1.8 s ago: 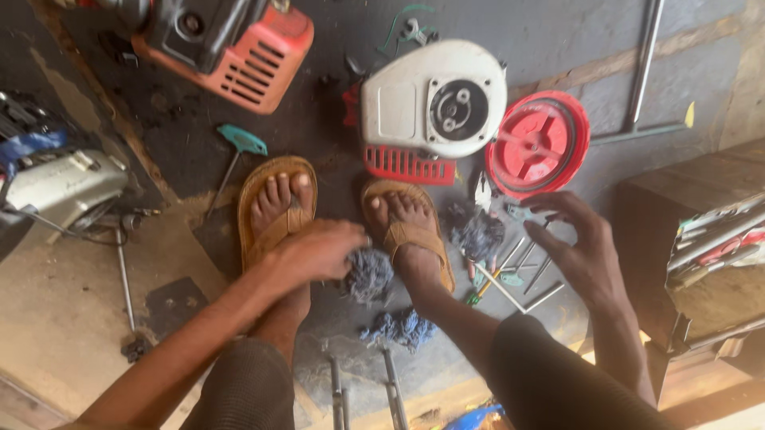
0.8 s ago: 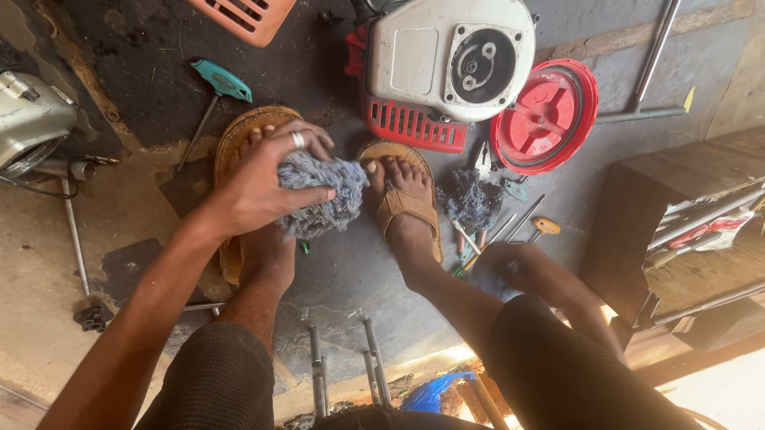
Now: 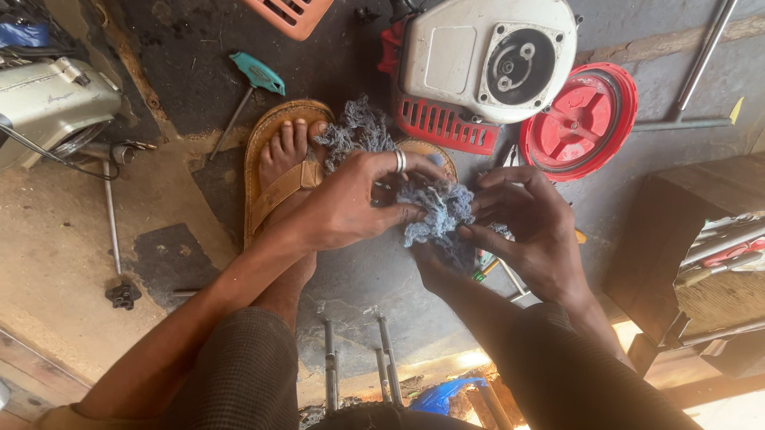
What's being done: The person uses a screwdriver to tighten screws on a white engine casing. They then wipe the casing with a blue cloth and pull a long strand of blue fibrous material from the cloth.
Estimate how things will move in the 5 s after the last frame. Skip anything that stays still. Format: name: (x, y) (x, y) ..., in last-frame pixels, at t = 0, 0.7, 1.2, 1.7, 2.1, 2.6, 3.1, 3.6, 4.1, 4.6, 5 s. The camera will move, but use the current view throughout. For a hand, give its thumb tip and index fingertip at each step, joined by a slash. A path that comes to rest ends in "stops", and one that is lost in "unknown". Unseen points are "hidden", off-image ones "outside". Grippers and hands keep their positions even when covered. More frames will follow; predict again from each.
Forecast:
light blue frayed cloth: (438, 215) (439, 216) (442, 234) (444, 241) (443, 249) (455, 266) (438, 262) (443, 252) (451, 270) (399, 313) (244, 253)
left hand: (419, 218)/(443, 183) (408, 208)/(426, 175) (414, 222)/(431, 188) (419, 234)/(441, 197) (421, 244)/(446, 208) (427, 276)/(458, 224) (431, 279)/(444, 243) (424, 266)/(418, 257) (425, 276)/(414, 279) (370, 321)/(379, 325) (202, 269)/(200, 233)
right hand: (464, 235)/(481, 184) (486, 220)/(487, 193) (482, 234)/(486, 211) (476, 248)/(486, 213) (473, 256)/(476, 228) (491, 262)/(499, 238) (473, 259)/(478, 238) (516, 204)/(521, 199) (579, 208)/(599, 179) (460, 171)/(466, 144) (405, 184)/(423, 156)

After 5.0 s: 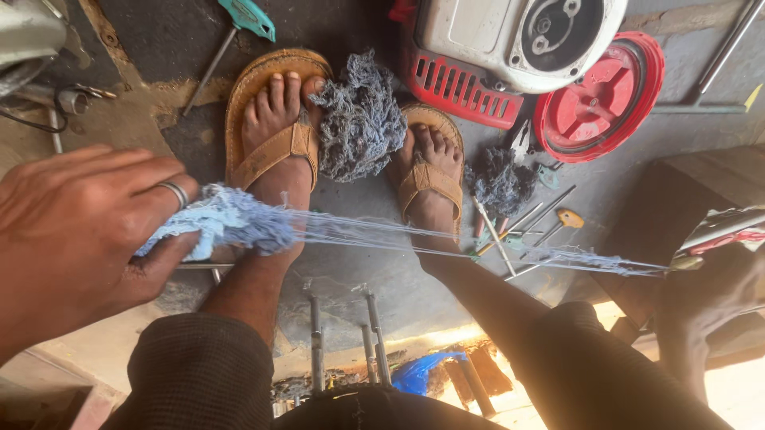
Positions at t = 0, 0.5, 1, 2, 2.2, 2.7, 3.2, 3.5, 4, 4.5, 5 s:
light blue frayed cloth: (225, 223) (60, 224) (486, 217) (109, 195) (113, 177) (264, 198) (277, 201) (299, 210) (501, 282) (455, 174) (464, 144)
left hand: (177, 241)/(174, 200) (186, 192)/(165, 107) (511, 257)/(497, 229) (39, 87)/(113, 133) (86, 146)/(128, 173) (329, 208)/(320, 200) (344, 213)/(329, 200) (370, 228)/(354, 217) (518, 324)/(546, 269) (441, 160)/(463, 109) (441, 143)/(447, 119)
right hand: (403, 155)/(424, 125) (500, 207)/(504, 185) (642, 166)/(646, 169) (402, 149)/(409, 117) (411, 148)/(421, 123) (410, 156)/(413, 127) (410, 154)/(419, 125) (411, 161)/(426, 132) (500, 266)/(471, 166) (485, 202)/(510, 159) (486, 179)/(472, 103)

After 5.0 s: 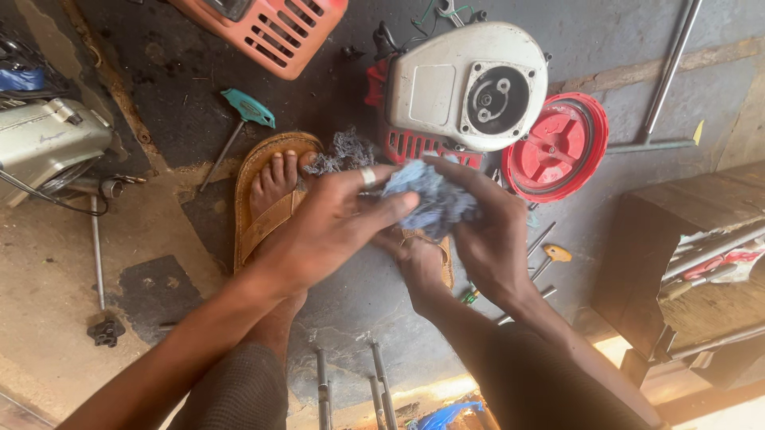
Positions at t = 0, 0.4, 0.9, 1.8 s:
light blue frayed cloth: (428, 198) (430, 213) (396, 194) (454, 90)
left hand: (403, 200)/(410, 180) (407, 225)/(418, 172) (394, 201)/(396, 179) (435, 140)/(423, 29)
right hand: (454, 225)/(432, 164) (438, 195)/(426, 193) (389, 224)/(391, 168) (461, 151)/(437, 99)

